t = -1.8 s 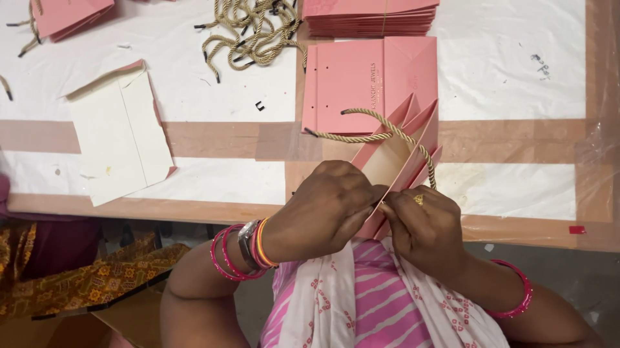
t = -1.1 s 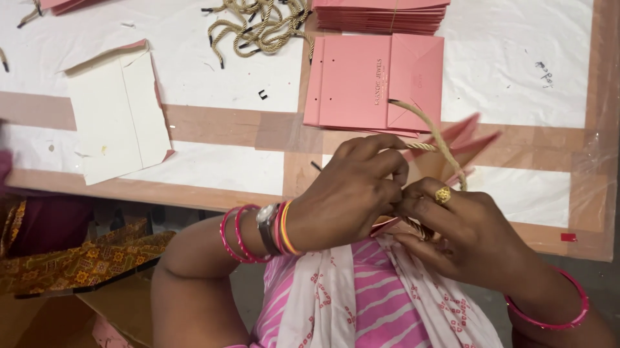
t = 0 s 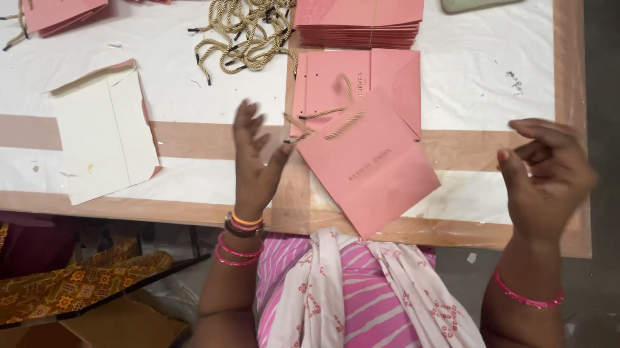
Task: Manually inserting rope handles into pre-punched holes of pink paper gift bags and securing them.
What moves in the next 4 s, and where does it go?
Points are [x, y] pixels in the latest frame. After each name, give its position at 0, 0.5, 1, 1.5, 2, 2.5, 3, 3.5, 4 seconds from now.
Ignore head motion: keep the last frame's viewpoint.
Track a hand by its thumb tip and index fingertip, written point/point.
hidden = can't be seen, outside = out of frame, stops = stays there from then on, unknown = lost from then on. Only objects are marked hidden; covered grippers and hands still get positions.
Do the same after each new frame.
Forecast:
pink paper gift bag: [370, 162] [371, 170] [169, 2] outside stops
pink paper gift bag: [366, 75] [366, 75] [366, 75] [366, 75] [396, 117] [411, 117] [423, 168] [397, 159] [384, 148]
left hand: [296, 155]/[258, 104] [349, 203]/[344, 179] [128, 16]/[154, 20] [340, 118]/[303, 80] [335, 135]/[310, 94] [338, 136]/[337, 114] [327, 147]/[340, 143] [334, 149]/[329, 137] [274, 36]/[274, 33]
right hand: [500, 150]/[523, 158] [422, 188]/[434, 168] [441, 154]/[441, 153] [409, 166]/[435, 130] [446, 162]/[461, 152] [450, 161]/[467, 137] [476, 163]/[485, 159] [458, 195]/[459, 187] [453, 181]/[460, 173]

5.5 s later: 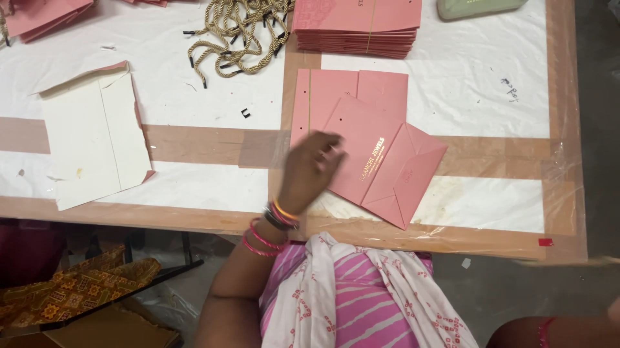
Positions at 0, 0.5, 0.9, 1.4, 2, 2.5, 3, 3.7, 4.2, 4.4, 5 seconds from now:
pink paper gift bag: [380, 160] [376, 156] [367, 149] [385, 121] [398, 196] [393, 200] [396, 196] [394, 201] [395, 204] [396, 199] [388, 214]
gold twisted rope handle: [567, 262] [462, 176] [456, 182] [426, 166] [411, 178] [406, 186] [399, 186] [396, 187] [390, 190] [404, 197] [451, 222]
left hand: [344, 154]/[339, 140] [342, 134]/[333, 115] [339, 134]/[331, 124] [365, 140]/[361, 137] [379, 185]/[385, 165] [382, 190]/[386, 168] [387, 189]/[390, 175] [380, 196]/[384, 174] [382, 201]/[386, 179] [379, 205]/[383, 180] [374, 202]/[374, 190]
right hand: [550, 223]/[547, 208] [391, 166]/[388, 159] [397, 168]/[393, 157] [418, 164]/[416, 157] [411, 177]/[408, 167] [405, 186]/[411, 184] [400, 191]/[403, 190] [401, 190]/[403, 184] [396, 193]/[400, 200] [387, 197]/[396, 203] [381, 194]/[381, 188]

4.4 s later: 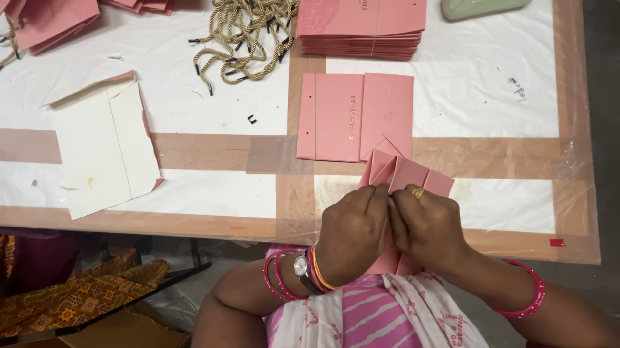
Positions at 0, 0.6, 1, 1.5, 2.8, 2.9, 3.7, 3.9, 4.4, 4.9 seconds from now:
pink paper gift bag: [399, 203] [391, 218] [387, 223] [390, 235] [390, 240] [387, 237] [391, 238] [387, 232] [389, 237] [395, 231]
gold twisted rope handle: [408, 201] [454, 226] hidden hidden hidden hidden [370, 209] [339, 200] [367, 210] [340, 181]
left hand: [382, 209]/[386, 184] [378, 207]/[378, 195] [364, 202]/[359, 205] [364, 222]/[375, 220] [359, 227]/[368, 229] [361, 226]/[373, 223] [345, 192]/[339, 175] [376, 240]/[372, 212] [365, 209]/[357, 207] [365, 224]/[349, 216]
right hand: [390, 201]/[400, 207] [384, 198]/[385, 192] [384, 201]/[387, 199] [383, 236]/[373, 219] [404, 254]/[397, 240] [406, 258]/[396, 240] [404, 237]/[397, 226] [393, 228]/[379, 210] [388, 226]/[388, 216] [374, 207]/[360, 189]

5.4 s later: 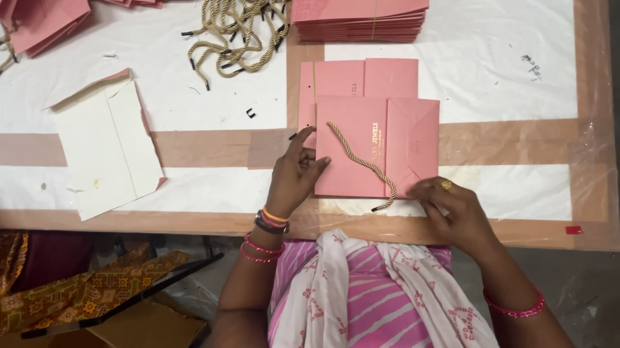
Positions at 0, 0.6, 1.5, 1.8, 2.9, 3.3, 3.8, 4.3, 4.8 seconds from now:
pink paper gift bag: [377, 147] [384, 141] [394, 145] [391, 148] [397, 161] [399, 159] [400, 164] [394, 163] [391, 165]
gold twisted rope handle: [360, 160] [350, 153] [361, 144] [359, 144] [407, 138] [411, 141] [403, 148] [399, 146] [391, 147]
left hand: [327, 160]/[313, 128] [336, 176]/[328, 156] [345, 184]/[335, 146] [344, 184]/[340, 178] [366, 204]/[376, 175] [366, 225]/[384, 178] [366, 226]/[373, 199] [363, 223]/[371, 192] [360, 218]/[368, 188]
right hand: [424, 201]/[414, 194] [378, 181]/[372, 176] [365, 174]/[365, 170] [360, 179]/[362, 174] [388, 208]/[399, 204] [390, 207]/[398, 207] [382, 211]/[394, 214] [384, 215]/[391, 215] [379, 207]/[395, 222]

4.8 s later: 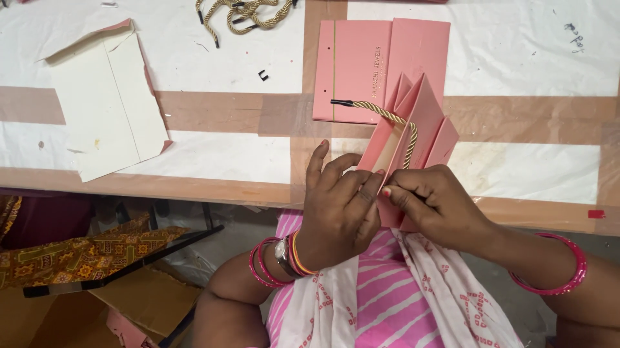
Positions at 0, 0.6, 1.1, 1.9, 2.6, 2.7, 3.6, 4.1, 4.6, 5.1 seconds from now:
pink paper gift bag: [409, 145] [411, 149] [411, 146] [411, 108] [414, 100] [415, 100] [404, 117] [404, 134] [415, 140] [414, 144]
gold twisted rope handle: [409, 126] [411, 130] [407, 132] [428, 82] [411, 78] [413, 77] [414, 89] [413, 101] [374, 141] [387, 121]
left hand: [371, 201]/[382, 170] [370, 204]/[378, 169] [370, 200]/[371, 173] [377, 165]/[383, 124] [359, 150]/[368, 122] [356, 148]/[364, 120] [358, 146]/[369, 131] [363, 166]/[367, 161] [325, 118]/[325, 111] [364, 139]/[371, 112]
right hand: [391, 190]/[407, 206] [392, 202]/[390, 193] [389, 204]/[384, 187] [396, 142]/[399, 138] [378, 142]/[380, 137] [377, 141]/[380, 137] [380, 153]/[380, 134] [383, 179]/[378, 162] [404, 181]/[397, 175] [393, 174]/[379, 162]

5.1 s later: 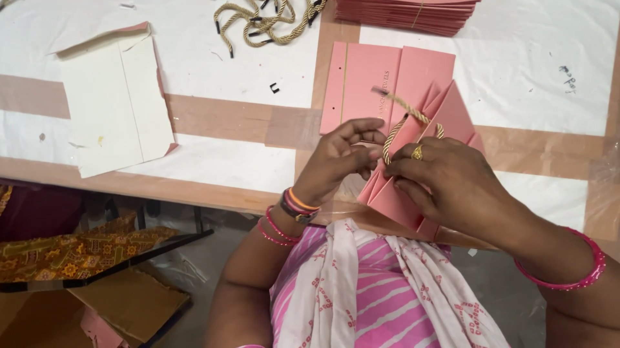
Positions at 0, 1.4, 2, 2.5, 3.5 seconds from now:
pink paper gift bag: [421, 159] [401, 188] [396, 179] [407, 151] [418, 139]
gold twisted rope handle: [395, 135] [374, 136] [368, 131] [372, 110] [377, 66]
left hand: [374, 151]/[381, 126] [362, 110]/[377, 110] [345, 93]/[363, 103] [319, 144]/[310, 118] [290, 48]/[283, 26]
right hand: [400, 186]/[388, 173] [391, 167]/[391, 125] [396, 145]/[383, 133] [445, 150]/[466, 119] [419, 184]/[420, 156]

